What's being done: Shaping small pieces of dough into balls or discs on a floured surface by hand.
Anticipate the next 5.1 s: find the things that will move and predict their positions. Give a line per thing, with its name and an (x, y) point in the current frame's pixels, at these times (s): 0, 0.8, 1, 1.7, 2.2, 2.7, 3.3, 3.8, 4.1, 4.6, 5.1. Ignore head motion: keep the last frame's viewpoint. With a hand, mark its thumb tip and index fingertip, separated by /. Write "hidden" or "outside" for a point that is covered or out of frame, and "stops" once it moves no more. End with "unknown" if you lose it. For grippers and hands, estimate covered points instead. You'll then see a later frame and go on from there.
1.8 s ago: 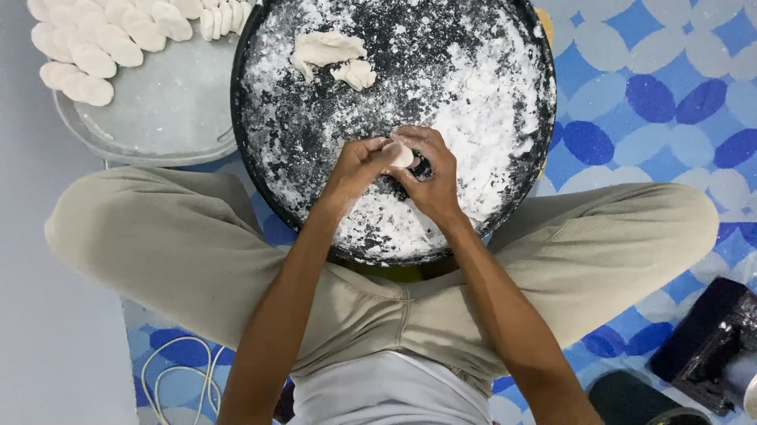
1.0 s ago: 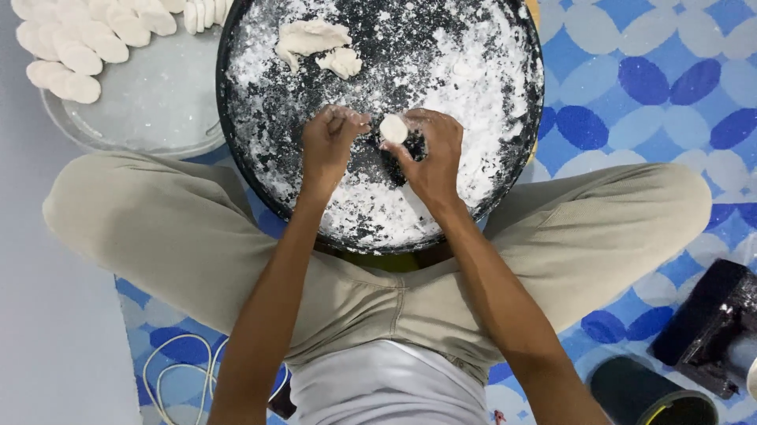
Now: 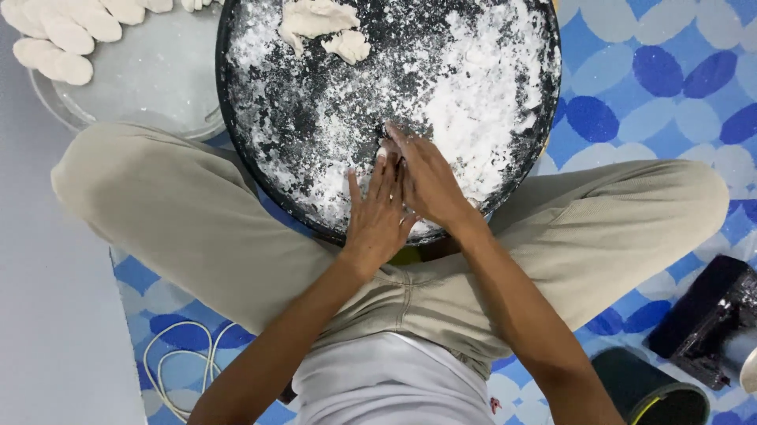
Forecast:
small round dough disc: (383, 155) (384, 153) (387, 152) (389, 150) (391, 151) (393, 154) (382, 164) (395, 156) (399, 157) stops
left hand: (421, 213)/(404, 169) (433, 215)/(413, 165) (427, 211)/(411, 162) (410, 214)/(398, 150) (427, 213)/(404, 152) (403, 207)/(389, 147) (382, 174)/(376, 152) (384, 161)/(385, 146) (386, 160)/(382, 140) (381, 158)/(381, 154) (397, 157)/(399, 155)
right hand: (400, 171)/(386, 127) (399, 177)/(386, 120) (406, 167)/(396, 108) (413, 178)/(416, 121) (409, 198)/(420, 136) (410, 183)/(435, 126) (388, 175)/(385, 163) (405, 155)/(400, 143) (408, 161)/(416, 132) (393, 174)/(406, 148) (388, 174)/(406, 140)

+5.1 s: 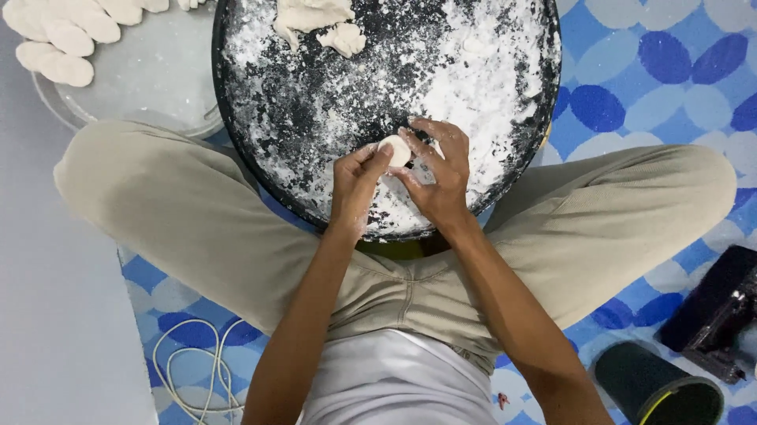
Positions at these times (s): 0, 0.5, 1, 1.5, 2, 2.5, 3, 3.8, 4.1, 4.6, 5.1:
small round dough disc: (395, 151) (392, 152) (382, 143) (388, 139) (408, 141) (492, 69) hidden hidden hidden hidden hidden
left hand: (392, 148)/(395, 148) (379, 152)/(388, 156) (397, 148)/(379, 133) (382, 140)/(380, 129) (371, 142)/(360, 172) (325, 101)/(326, 99) (333, 97)/(334, 88) (315, 153)/(280, 126) (319, 157)/(288, 135) (327, 157)/(294, 137) (326, 162)/(295, 143)
right hand: (383, 166)/(400, 131) (381, 163)/(389, 132) (396, 159)/(390, 126) (405, 158)/(402, 130) (410, 149)/(418, 131) (502, 72)/(513, 53) (423, 98)/(475, 46) (435, 119)/(485, 59) (437, 129)/(487, 75) (444, 165)/(473, 98) (492, 126)/(509, 47)

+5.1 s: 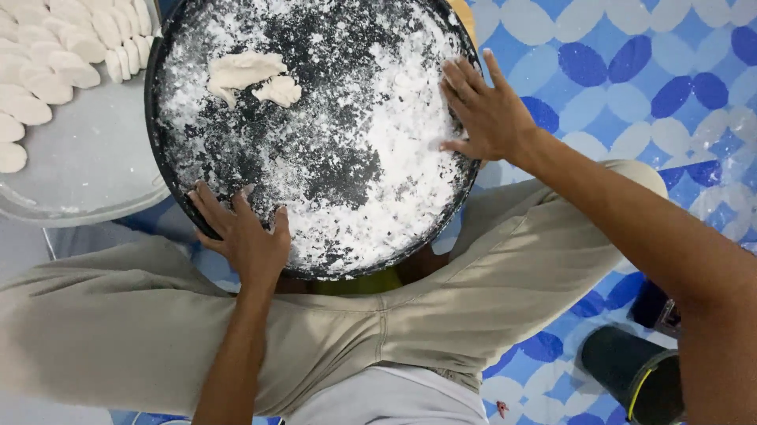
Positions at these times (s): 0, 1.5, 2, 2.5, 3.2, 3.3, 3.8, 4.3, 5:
small round dough disc: hidden (366, 181) (431, 146) (425, 120) (438, 115) (436, 114) (438, 121) (424, 131) (420, 141)
left hand: (283, 208)/(250, 194) (284, 201)/(245, 190) (282, 206)/(255, 187) (282, 198)/(249, 176) (278, 198)/(248, 175) (279, 203)/(254, 184) (279, 201)/(252, 175) (279, 199)/(248, 178) (335, 188)/(331, 173)
right hand: (437, 152)/(439, 80) (382, 186)/(368, 160) (429, 148)/(418, 142) (423, 115)/(418, 111) (436, 124)/(437, 104) (437, 121)/(437, 108) (446, 98)/(440, 107) (436, 121)/(430, 111) (419, 118)/(415, 116)

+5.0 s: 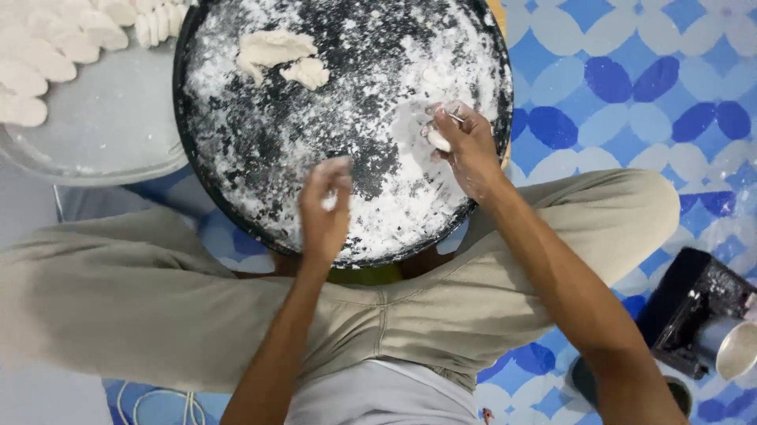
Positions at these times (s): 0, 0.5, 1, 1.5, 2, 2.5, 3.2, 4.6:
small round dough disc: (439, 139) (424, 132) (408, 124) (401, 132) (355, 151) (353, 146) (344, 160) hidden
left hand: (349, 177)/(347, 161) (392, 131)/(375, 130) (320, 148)/(311, 134) (320, 161)/(328, 166) (310, 154)/(324, 164) (342, 157)/(340, 151) (334, 157)/(336, 142) (36, 118)/outside
right hand: (441, 116)/(436, 114) (414, 120)/(404, 110) (436, 102)/(428, 70) (394, 137)/(394, 117) (365, 143)/(357, 141) (357, 155)/(362, 127) (343, 167)/(349, 144) (334, 175)/(326, 164)

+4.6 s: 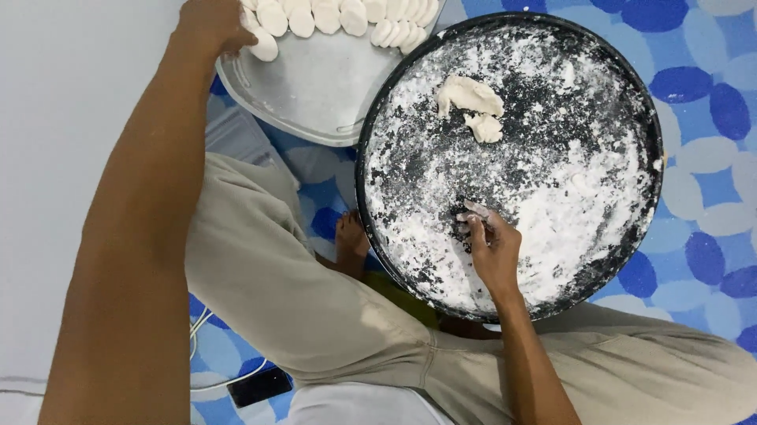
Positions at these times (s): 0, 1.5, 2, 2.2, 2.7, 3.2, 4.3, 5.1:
small ragged dough lump: (484, 126) (493, 127) (562, 178) (566, 196) (538, 176) (534, 167) (521, 175) (521, 190)
left hand: (255, 46)/(238, 8) (447, 105)/(509, 72) (597, 209)/(591, 166) (615, 171)/(602, 166) (555, 124)/(556, 150) (578, 124)/(565, 163) (572, 120)/(563, 129) (626, 203)/(572, 151)
right hand: (473, 218)/(468, 204) (495, 138)/(501, 137) (557, 185)/(559, 178) (561, 198)/(568, 187) (595, 212)/(553, 181) (606, 208)/(563, 192) (628, 206)/(574, 186) (607, 214)/(572, 195)

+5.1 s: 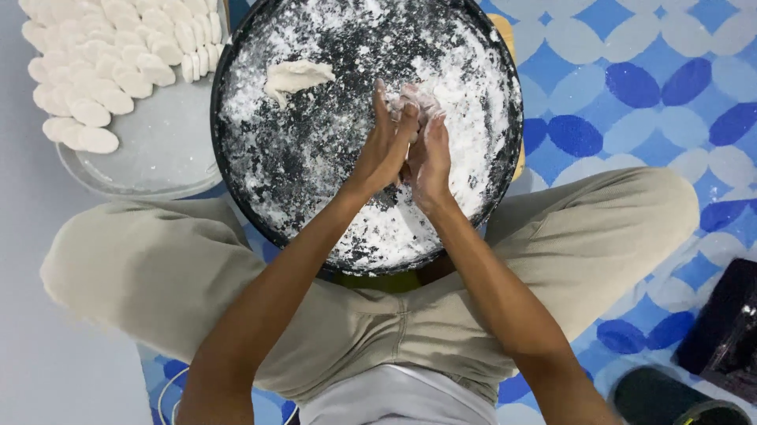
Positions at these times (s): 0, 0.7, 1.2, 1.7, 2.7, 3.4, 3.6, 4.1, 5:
small ragged dough lump: (374, 138) (387, 147) (397, 140) (425, 143) (404, 167) (405, 168) (400, 152) (403, 141) (425, 150)
tapered dough scrap: hidden hidden hidden hidden hidden (327, 114) (343, 105) (358, 122) (367, 128)
left hand: (418, 106)/(379, 82) (368, 96)/(358, 109) (374, 111)/(363, 115) (418, 119)/(426, 123) (386, 106)/(400, 107) (285, 76)/(308, 72) (316, 78)/(327, 76) (346, 106)/(342, 106) (355, 109)/(350, 107)
right hand: (444, 117)/(417, 116) (430, 121)/(424, 113) (426, 112)/(433, 100) (490, 95)/(438, 127) (464, 90)/(427, 121) (433, 101)/(391, 128) (426, 102)/(401, 109) (417, 111)/(394, 112) (476, 103)/(417, 103)

